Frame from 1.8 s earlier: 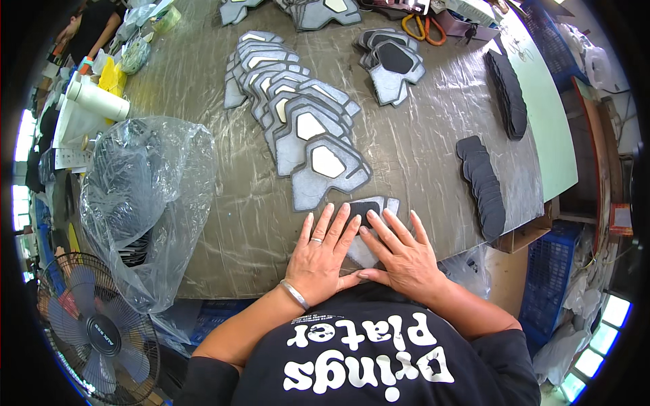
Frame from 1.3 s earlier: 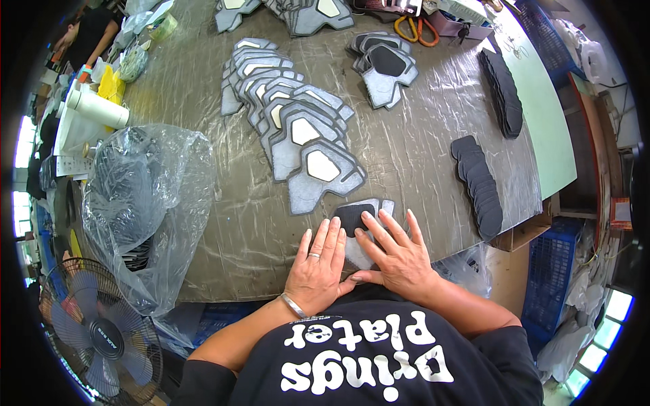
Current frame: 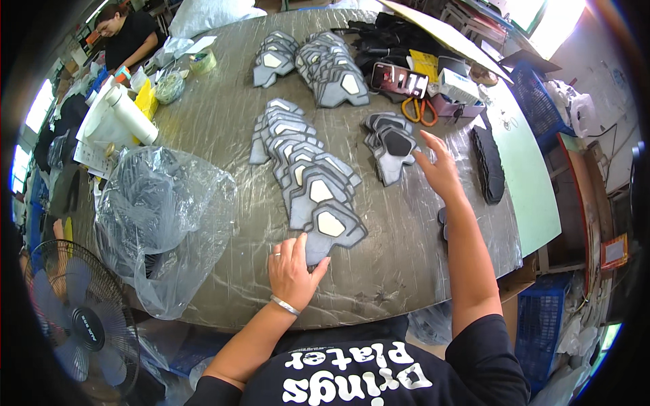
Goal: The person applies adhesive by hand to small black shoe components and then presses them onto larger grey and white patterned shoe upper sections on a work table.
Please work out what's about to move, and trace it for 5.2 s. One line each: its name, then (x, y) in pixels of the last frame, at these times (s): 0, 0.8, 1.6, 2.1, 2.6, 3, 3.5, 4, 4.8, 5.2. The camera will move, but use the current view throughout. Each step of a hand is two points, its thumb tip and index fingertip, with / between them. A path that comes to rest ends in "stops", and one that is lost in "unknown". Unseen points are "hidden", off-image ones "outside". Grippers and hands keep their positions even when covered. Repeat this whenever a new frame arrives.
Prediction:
grey and white shoe upper: (331, 231) (329, 246) (326, 248) (326, 248) (336, 248) (345, 256) (352, 286) (346, 291) stops
small black patch: hidden hidden (470, 276) (472, 254) (304, 263) (297, 260) (316, 268) (348, 280) (347, 272) (348, 271)
left hand: (325, 260)/(304, 234) (334, 286)/(331, 263) (441, 282)/(454, 269) (453, 288)/(465, 265) (285, 268)/(279, 261) (278, 266)/(271, 259) (295, 272)/(295, 265) (328, 280)/(329, 277) (328, 274)/(325, 278) (335, 282)/(335, 267)
right hand: (417, 155)/(422, 137) (455, 243)/(463, 233) (458, 281)/(460, 284) (484, 267)/(482, 265) (367, 247)/(373, 228) (378, 248)/(378, 240) (382, 268)/(384, 264) (364, 290)/(367, 296) (361, 284)/(364, 291) (360, 283)/(368, 290)

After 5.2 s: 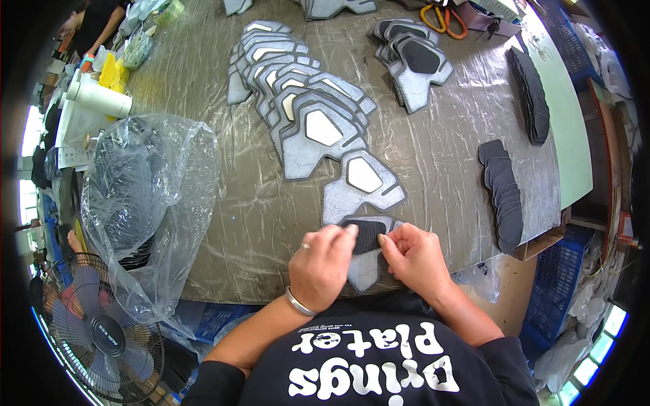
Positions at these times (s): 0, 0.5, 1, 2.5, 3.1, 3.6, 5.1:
grey and white shoe upper: (366, 252) (366, 245) (363, 248) (421, 75) stops
grey and white shoe upper: (363, 186) (363, 186) (363, 186) (361, 187) (377, 228) stops
small black patch: (365, 235) (362, 228) (361, 233) (422, 69) stops
small black patch: hidden hidden hidden hidden (504, 228) (502, 231) (368, 224)
left hand: (349, 241)/(348, 224) (366, 269)/(364, 232) (358, 283)/(350, 241) (356, 245)/(353, 200) (375, 265)/(380, 236) (476, 239)/(494, 215) (347, 230)/(329, 208)
right hand: (380, 240)/(391, 247) (361, 272)/(363, 231) (368, 288)/(368, 243) (515, 182)/(520, 168) (495, 236)/(499, 230) (498, 235)/(501, 231) (385, 222)/(391, 231)

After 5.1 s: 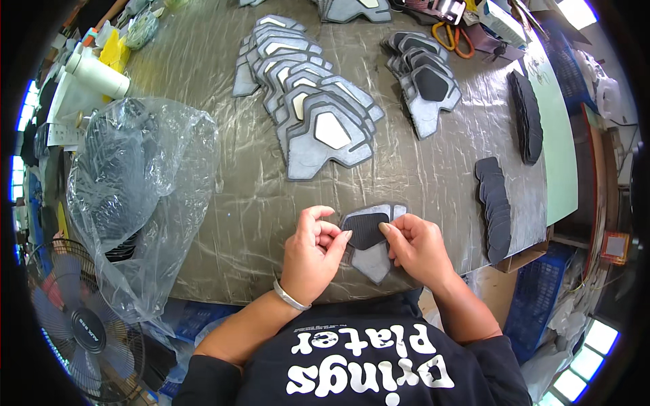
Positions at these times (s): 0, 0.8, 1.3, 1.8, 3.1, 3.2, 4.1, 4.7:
grey and white shoe upper: (371, 242) (374, 240) (375, 234) (372, 234) (432, 101) stops
grey and white shoe upper: (327, 141) (327, 141) (327, 141) (327, 141) (327, 141) (331, 144) (360, 215) (365, 219)
small black patch: (366, 229) (366, 227) (366, 219) (363, 221) (433, 91) stops
left hand: (345, 234)/(328, 211) (346, 235)/(342, 218) (354, 262)/(358, 223) (355, 280)/(357, 240) (331, 186)/(307, 140) (325, 182)/(300, 141) (351, 247)/(339, 187) (430, 255)/(450, 225)
right hand: (382, 228)/(387, 237) (384, 226)/(401, 228) (361, 267)/(364, 220) (368, 279)/(369, 234) (466, 98)/(469, 77) (455, 128)/(456, 105) (440, 209)/(446, 198) (480, 239)/(483, 239)

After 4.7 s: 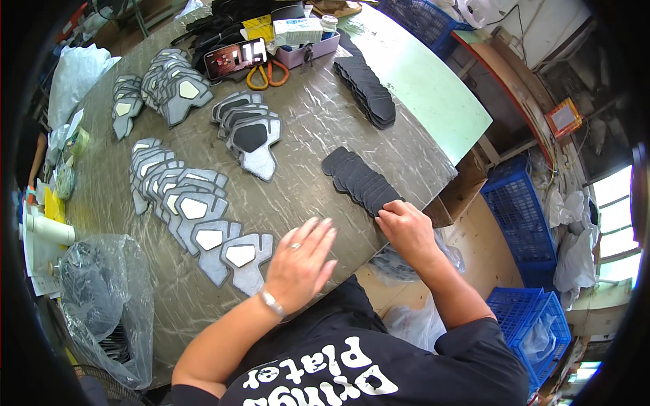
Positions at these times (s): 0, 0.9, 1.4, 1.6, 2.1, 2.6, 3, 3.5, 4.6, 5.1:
small black patch: (390, 210) (388, 205) (407, 220) (304, 207) (277, 275) (253, 263) (251, 257) (251, 256) (249, 256) (247, 250)
left hand: (328, 260)/(326, 227) (363, 230)/(367, 204) (371, 228)/(362, 201) (297, 230)/(296, 224) (255, 279)/(261, 275) (237, 267)/(221, 256) (235, 261)/(217, 253) (237, 261)/(220, 253) (281, 308)/(241, 260) (277, 295)/(241, 254)
right hand: (380, 219)/(383, 217) (404, 199)/(401, 199) (395, 207)/(400, 198) (307, 247)/(304, 236) (288, 269)/(296, 270) (265, 257)/(275, 265) (263, 250)/(273, 260) (263, 252)/(276, 259) (274, 296)/(258, 256) (276, 261)/(266, 236)

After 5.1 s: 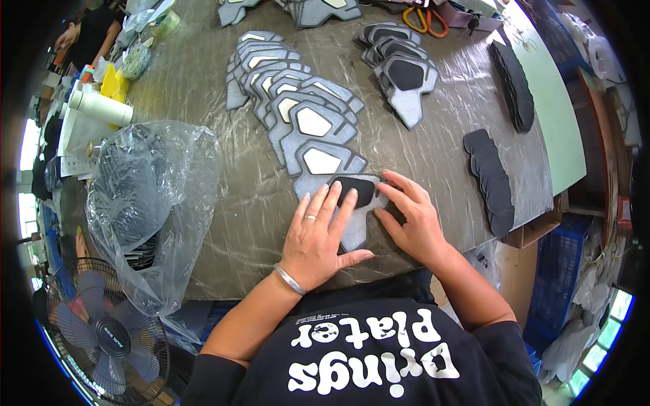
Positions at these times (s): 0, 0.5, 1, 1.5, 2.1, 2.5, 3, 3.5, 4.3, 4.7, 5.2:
grey and white shoe upper: (357, 206) (358, 205) (355, 205) (357, 206) (358, 202) (353, 208) (350, 206) (394, 141) (413, 89) stops
grey and white shoe upper: (323, 170) (323, 170) (323, 170) (323, 170) (323, 170) (323, 170) (323, 170) (323, 170) (354, 202) (352, 195) (352, 195)
small black patch: (354, 192) (354, 192) (351, 190) (354, 191) (354, 192) (348, 185) (348, 189) (397, 127) (413, 80) stops
left hand: (365, 250)/(348, 193) (355, 215)/(348, 180) (363, 221)/(348, 184) (361, 222)/(350, 183) (360, 225)/(359, 188) (365, 245)/(344, 192) (366, 247)/(342, 188) (352, 231)/(311, 177) (351, 241)/(346, 217) (409, 241)/(420, 212) (481, 190)/(504, 173)
right hand: (379, 215)/(382, 184) (371, 200)/(375, 185) (366, 180)/(368, 187) (367, 193)/(372, 208) (374, 203)/(388, 193) (349, 253)/(351, 192) (353, 209)/(358, 176) (416, 135)/(420, 115) (489, 216)/(494, 210) (486, 206)/(489, 199) (501, 194)/(504, 192)

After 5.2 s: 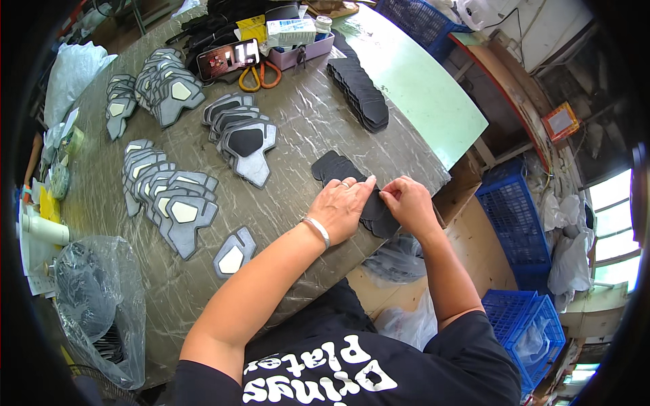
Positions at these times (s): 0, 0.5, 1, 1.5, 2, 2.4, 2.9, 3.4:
grey and white shoe upper: (236, 256) (236, 256) (250, 258) (255, 265) (259, 264) (260, 262) (260, 244) (262, 240)
small black patch: (379, 206) (382, 237) (270, 254) (242, 261) (247, 260) (249, 257) (252, 248) (253, 242)
left hand: (356, 204)/(372, 177) (338, 209)/(357, 179) (275, 306)/(262, 287) (247, 298)/(234, 282) (252, 296)/(241, 278) (258, 286)/(242, 262) (272, 274)/(255, 254) (275, 266)/(256, 240)
right hand: (382, 196)/(386, 193) (399, 237)/(403, 234) (280, 236)/(286, 239) (246, 242)/(259, 245) (249, 242)/(262, 244) (251, 240)/(263, 241) (264, 265)/(250, 245) (279, 268)/(255, 231)

